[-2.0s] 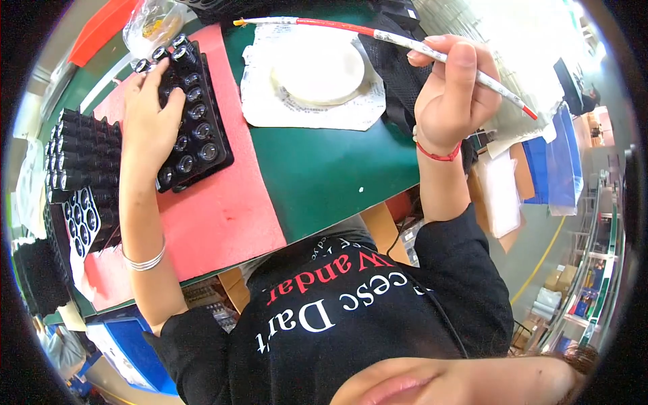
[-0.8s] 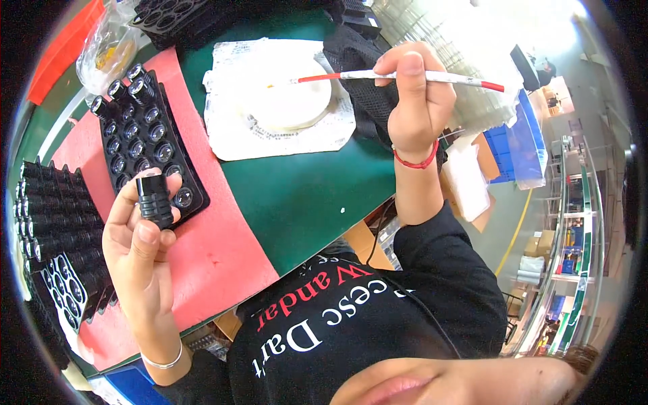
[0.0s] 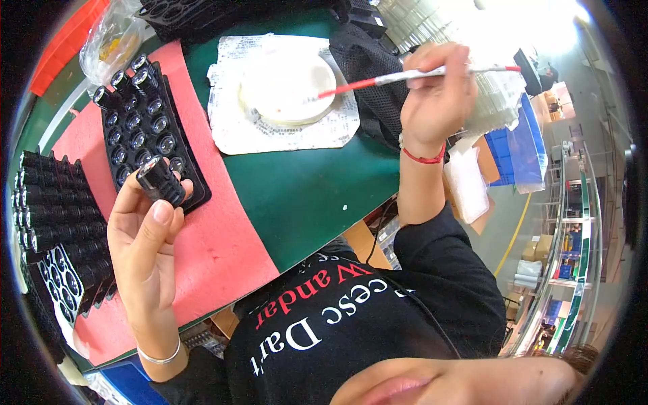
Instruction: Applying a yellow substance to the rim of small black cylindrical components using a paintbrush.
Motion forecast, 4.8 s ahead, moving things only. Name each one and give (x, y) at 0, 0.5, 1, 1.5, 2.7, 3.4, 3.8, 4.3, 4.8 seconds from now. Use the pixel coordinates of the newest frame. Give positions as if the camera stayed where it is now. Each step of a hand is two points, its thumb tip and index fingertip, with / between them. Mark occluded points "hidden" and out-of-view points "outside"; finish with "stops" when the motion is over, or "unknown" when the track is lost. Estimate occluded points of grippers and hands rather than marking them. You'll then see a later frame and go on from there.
red and white paintbrush: (397, 77) (322, 98) (316, 100) (331, 83) (351, 58) (372, 54) (394, 58) (417, 68) (398, 68)
black cylindrical component: (161, 181) (174, 180) (176, 181) (177, 181) (37, 256) stops
black cylindrical component: (144, 82) (144, 82) (144, 82) (144, 82) (144, 82) (144, 82) (141, 82) (107, 151) (138, 193)
left hand: (165, 198)/(157, 167) (180, 198)/(170, 167) (174, 199)/(174, 166) (173, 205)/(178, 156) (43, 259)/(33, 265) (204, 162)/(162, 99) (188, 111)/(149, 72) (97, 166)/(102, 140) (119, 221)/(136, 171)
right hand: (466, 53)/(427, 64) (471, 65)/(430, 71) (457, 67)/(416, 77) (453, 61)/(415, 70) (468, 62)/(429, 58) (455, 54)/(422, 53) (457, 59)/(425, 54) (446, 49)/(425, 49) (418, 49)/(395, 60)

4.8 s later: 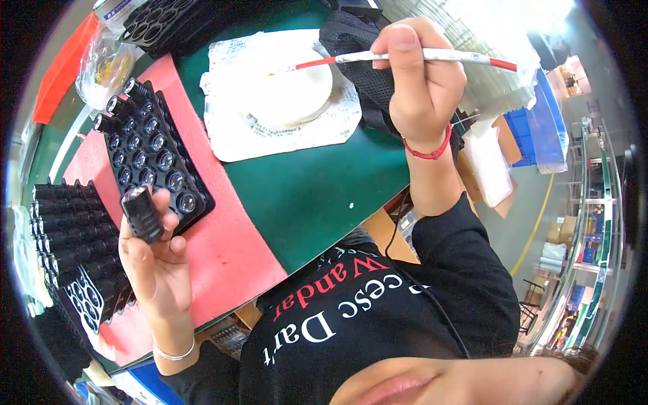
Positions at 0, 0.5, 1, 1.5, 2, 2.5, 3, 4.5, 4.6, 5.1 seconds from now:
red and white paintbrush: (387, 56) (381, 56) (339, 69) (311, 103) (313, 96) (322, 73) (336, 58) (350, 49) (346, 51) (354, 56)
black cylindrical component: (143, 214) (144, 216) (173, 204) (186, 199) (182, 200) (173, 217) (46, 318) (62, 296) stops
left hand: (126, 244)/(139, 193) (125, 245)/(143, 189) (174, 220)/(179, 189) (175, 216)/(188, 180) (175, 214)/(187, 175) (173, 237)/(176, 189) (55, 312)/(47, 318) (141, 154)/(106, 136) (127, 141)/(102, 129) (111, 119)/(84, 115)
right hand: (406, 31)/(384, 46) (455, 20)/(420, 36) (480, 30)/(441, 39) (458, 41)/(413, 57) (451, 39)/(413, 56) (458, 35)/(419, 44) (471, 40)/(430, 42) (451, 33)/(418, 40) (448, 33)/(413, 39) (447, 36)/(413, 40)

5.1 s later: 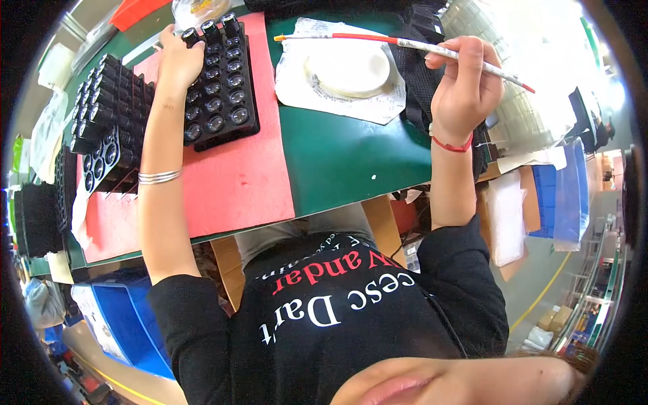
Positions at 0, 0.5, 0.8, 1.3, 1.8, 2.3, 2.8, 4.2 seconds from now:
red and white paintbrush: (409, 44) (431, 51) (451, 66) (429, 61) (431, 70) (390, 110) (384, 108) (398, 56)
black cylindrical component: (190, 37) (183, 15) (265, 125) (271, 161) (259, 147) (243, 136) (245, 138) (86, 126)
left hand: (197, 40)/(175, 27) (192, 19)/(172, 11) (255, 141)/(263, 115) (269, 190)/(282, 156) (261, 174)/(264, 155) (254, 149)/(256, 145) (257, 154)/(259, 146) (109, 130)/(83, 121)
right hand: (476, 43)/(452, 44) (473, 46)/(452, 48) (472, 50)/(453, 59) (447, 41)/(436, 58) (502, 46)/(473, 63) (499, 53)/(462, 66) (489, 55)/(455, 70) (486, 45)/(456, 57)

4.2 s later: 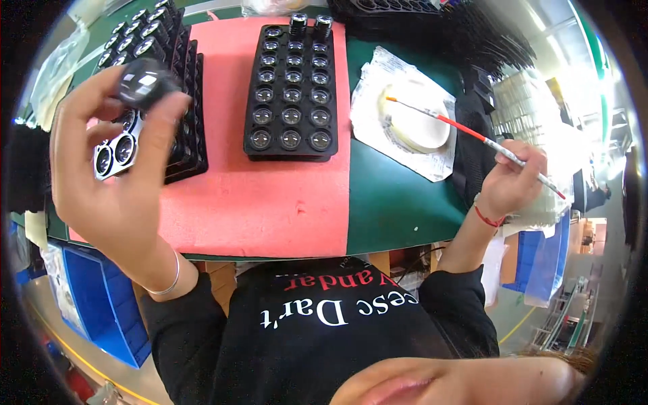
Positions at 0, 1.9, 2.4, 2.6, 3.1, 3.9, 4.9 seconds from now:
red and white paintbrush: (478, 136) (505, 144) (522, 154) (534, 170) (523, 155) (485, 140) (483, 108)
black cylindrical component: (298, 25) (298, 23) (303, 11) (349, 184) (301, 199) (324, 204) (292, 133)
left hand: (173, 101)/(138, 71) (304, 29)/outside (312, 18)/(314, 1) (362, 196)/(387, 178) (309, 208)/(324, 184) (315, 201)/(350, 177) (313, 156)/(307, 106)
right hand: (547, 159)/(522, 157) (534, 142)/(513, 141) (543, 142)/(525, 154) (552, 157)/(534, 164) (541, 138)/(525, 153) (546, 138)/(527, 146) (539, 132)/(523, 139)

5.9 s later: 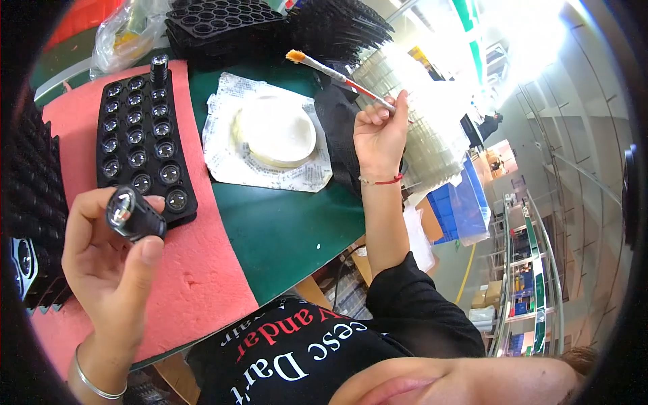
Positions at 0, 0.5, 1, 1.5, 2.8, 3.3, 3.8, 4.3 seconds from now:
red and white paintbrush: (349, 81) (355, 78) (354, 79) (350, 79) (354, 77) (341, 115) (315, 169) (305, 163)
black cylindrical component: (136, 215) (133, 218) (125, 206) (126, 203) (129, 198) (152, 193) (173, 209) (180, 212)
left hand: (152, 237)/(124, 195) (152, 241)/(120, 198) (142, 229)/(115, 189) (142, 225)/(118, 185) (142, 223)/(123, 185) (156, 214)/(143, 186) (180, 228)/(158, 214) (190, 239)/(166, 215)

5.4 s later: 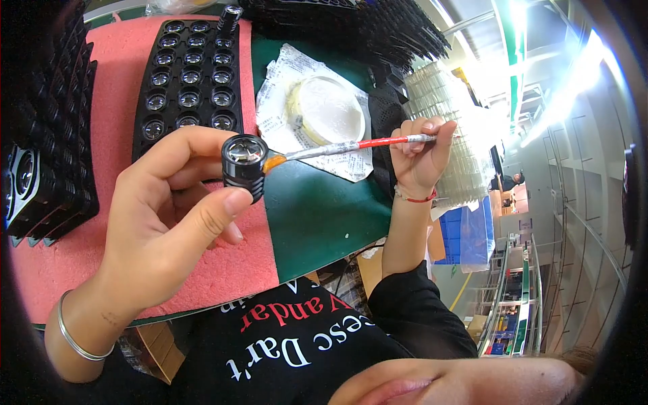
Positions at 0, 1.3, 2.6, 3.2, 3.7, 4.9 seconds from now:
red and white paintbrush: (356, 146) (357, 143) (358, 129) (375, 114) (378, 108) (385, 109)
black cylindrical component: (245, 166) (230, 153) (235, 154) (256, 161) hidden hidden
left hand: (243, 188)/(239, 151) (244, 170)/(211, 160) (239, 162)/(237, 149) (251, 196)/(249, 150) unknown
right hand: (456, 126)/(428, 132) (451, 144)/(433, 133) (444, 127)/(431, 128) (445, 119)/(435, 119) stops

